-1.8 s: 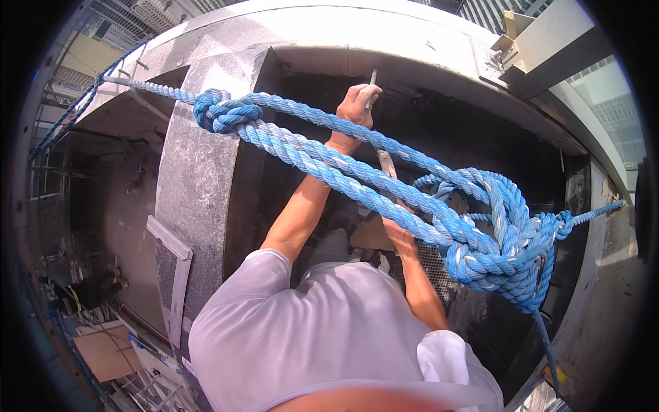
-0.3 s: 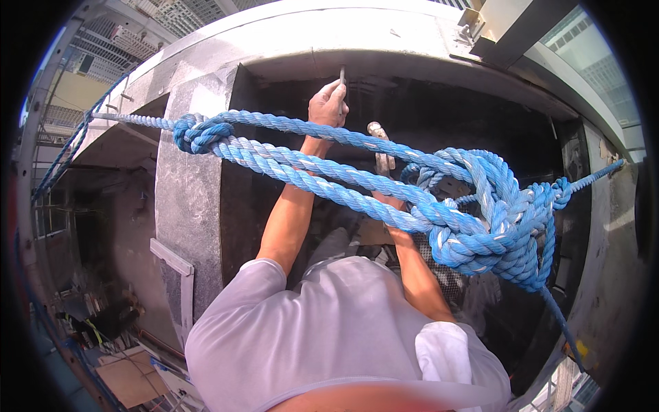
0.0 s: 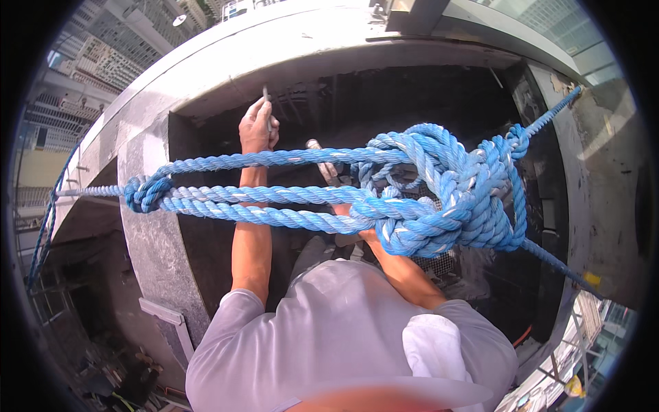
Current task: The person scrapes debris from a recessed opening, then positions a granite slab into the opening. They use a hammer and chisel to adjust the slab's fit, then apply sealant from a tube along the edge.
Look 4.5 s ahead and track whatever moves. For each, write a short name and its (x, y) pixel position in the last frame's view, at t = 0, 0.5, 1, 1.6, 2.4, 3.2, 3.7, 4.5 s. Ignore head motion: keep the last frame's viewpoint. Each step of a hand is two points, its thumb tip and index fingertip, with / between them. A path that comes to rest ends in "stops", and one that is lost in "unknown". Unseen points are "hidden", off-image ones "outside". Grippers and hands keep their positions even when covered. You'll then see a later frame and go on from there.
claw hammer: (328, 171) (330, 180) (332, 189) (321, 178) (305, 162) (302, 161) (306, 167) (295, 165)
short bent metal rod: (268, 105) (265, 110) (266, 113) (255, 111) (268, 111) (274, 107) (274, 105) (260, 107)
left hand: (268, 103)/(270, 97) (264, 95)/(271, 94) (261, 92)/(267, 98) (255, 87)/(258, 94) (261, 90)/(271, 92) (264, 86)/(273, 87) (264, 84)/(270, 91) (254, 86)/(259, 94)
right hand: (337, 195)/(338, 189) (361, 212)/(363, 208) (358, 214)/(360, 210) (353, 214)/(355, 208) (319, 195)/(320, 179) (313, 169)/(319, 162) (315, 169)/(320, 162) (311, 177)/(316, 170)

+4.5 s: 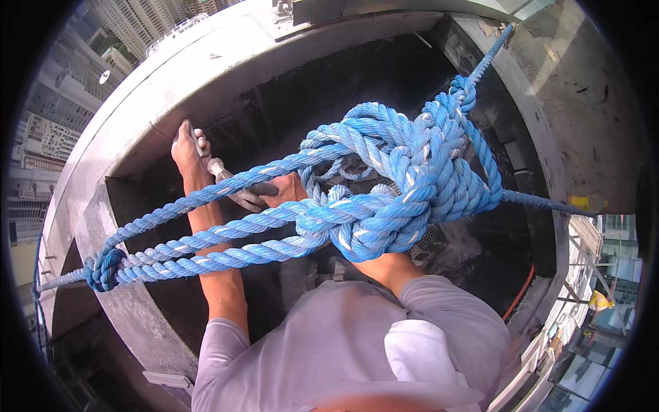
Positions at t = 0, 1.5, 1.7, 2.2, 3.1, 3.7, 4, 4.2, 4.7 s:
claw hammer: (245, 190) (283, 173) (261, 166) (262, 165) (289, 197) (310, 218) (258, 161) (284, 184) (347, 229)
short bent metal rod: (196, 141) hidden (213, 189) (215, 188) (214, 184) (209, 171) (206, 174) stops
left hand: (185, 121)/(191, 128) (190, 125)/(191, 107) (203, 117)/(198, 99) (192, 122)/(198, 102) (198, 113)/(200, 95) (197, 103)/(197, 89) (196, 104)/(197, 90) (190, 107)/(191, 86) (174, 128)/(168, 107)
right hand: (264, 197)/(268, 189) (275, 195)/(268, 179) (266, 183)/(264, 168) (264, 178)/(268, 168) (282, 210)/(280, 194) (290, 226)/(286, 202) (261, 174)/(270, 162) (286, 199)/(276, 185) (307, 224)/(297, 193)

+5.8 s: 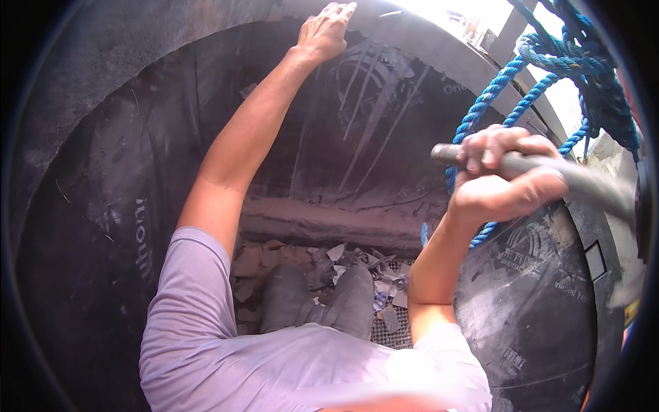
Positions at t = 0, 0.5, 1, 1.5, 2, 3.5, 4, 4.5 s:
claw hammer: (546, 170) (502, 105) (405, 125) (530, 108) (576, 151) (530, 160) (430, 135) (443, 147)
short bent metal rod: (389, 13) (389, 13) (389, 13) (389, 13) (389, 13) (389, 13) (409, 16) (397, 15)
left hand: (335, 29)/(352, 4) (329, 30)/(350, 2) (319, 31)/(349, 4) (327, 32)/(349, 1) (327, 27)/outside (325, 29)/(339, 6) (392, 33)/(402, 15) (381, 30)/(392, 15)
right hand: (560, 200)/(520, 140) (499, 130)/(467, 123) (401, 130)/(397, 146) (468, 105)/(461, 99) (625, 249)/(609, 157) (527, 172)/(487, 137) (429, 155)/(408, 162) (440, 168)/(419, 174)

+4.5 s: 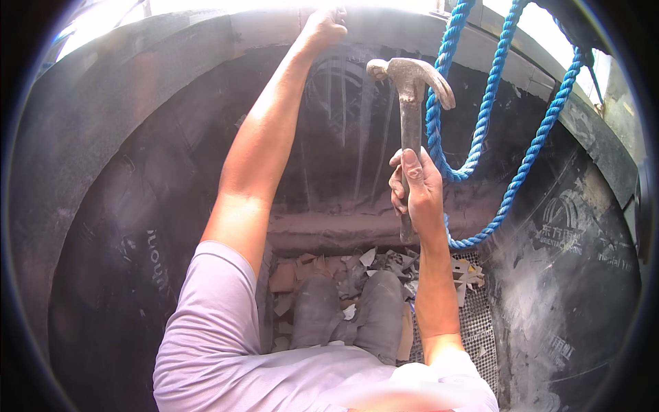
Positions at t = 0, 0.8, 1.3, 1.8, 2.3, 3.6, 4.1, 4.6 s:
claw hammer: (411, 129) (383, 91) (367, 86) (365, 73) (354, 70) hidden (614, 301) hidden
short bent metal rod: (341, 14) (320, 18) (329, 18) (329, 18) (329, 18) outside (327, 30) (315, 25)
left hand: (341, 33)/(347, 14) (322, 42)/(324, 32) (350, 115)/(340, 121) (332, 93)/(331, 86) (336, 93)/(337, 89) (326, 40)/(331, 47) (298, 52)/(296, 61) (292, 54)/(296, 61)
right hand: (410, 151)/(395, 164) (384, 31)/(365, 41) (402, 36)/(367, 52) (381, 20)/(369, 39) (376, 16)/(357, 35) (395, 170)/(403, 178) unknown

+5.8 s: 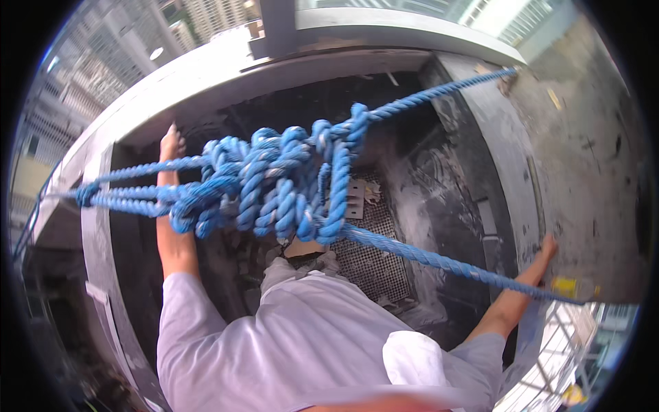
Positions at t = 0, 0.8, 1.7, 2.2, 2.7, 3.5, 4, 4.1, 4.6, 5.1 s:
short bent metal rod: (175, 131) hidden (147, 149) hidden hidden hidden hidden hidden hidden hidden
left hand: (182, 121)/(193, 128) (301, 236)/(299, 238) (351, 298)/(344, 295) (225, 266)/(225, 263) (127, 304)/(125, 300) (109, 330)/(106, 330) (132, 357)/(127, 361) (134, 358)/(130, 362) (131, 352)/(126, 357) outside
right hand: (540, 225)/(533, 226) (344, 313)/(347, 306) (339, 253)/(339, 248) (297, 221)/(294, 220) (188, 252)/(187, 249) (91, 285)/(92, 282) (96, 295)/(92, 293) (96, 295)/(91, 292) (97, 295)/(93, 291) (91, 291)/(91, 284)

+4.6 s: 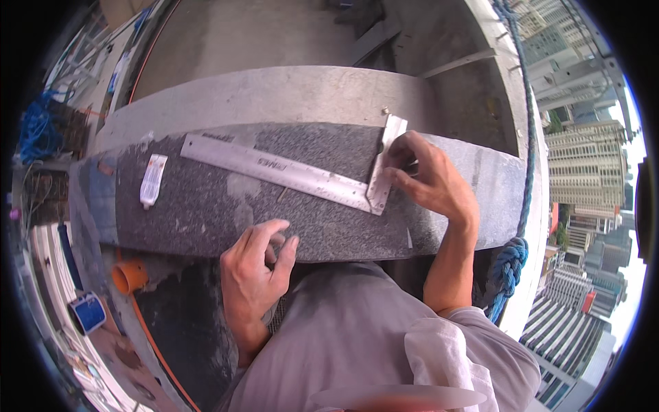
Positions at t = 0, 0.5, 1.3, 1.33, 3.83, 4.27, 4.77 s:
dark granite slab: hidden hidden hidden hidden (229, 256) (229, 245) (245, 242)
left hand: (292, 238)/(282, 218) (113, 237)/(130, 211) (152, 388)/(143, 382) (160, 397)/(150, 392) (257, 276)/(256, 263) (252, 269)/(253, 256) (252, 263)/(255, 249)
right hand: (396, 174)/(403, 156) (405, 155)/(411, 147) (235, 307)/(232, 300) (234, 307)/(232, 300) (261, 274)/(264, 269) (259, 258)/(263, 253) (269, 255)/(272, 251)

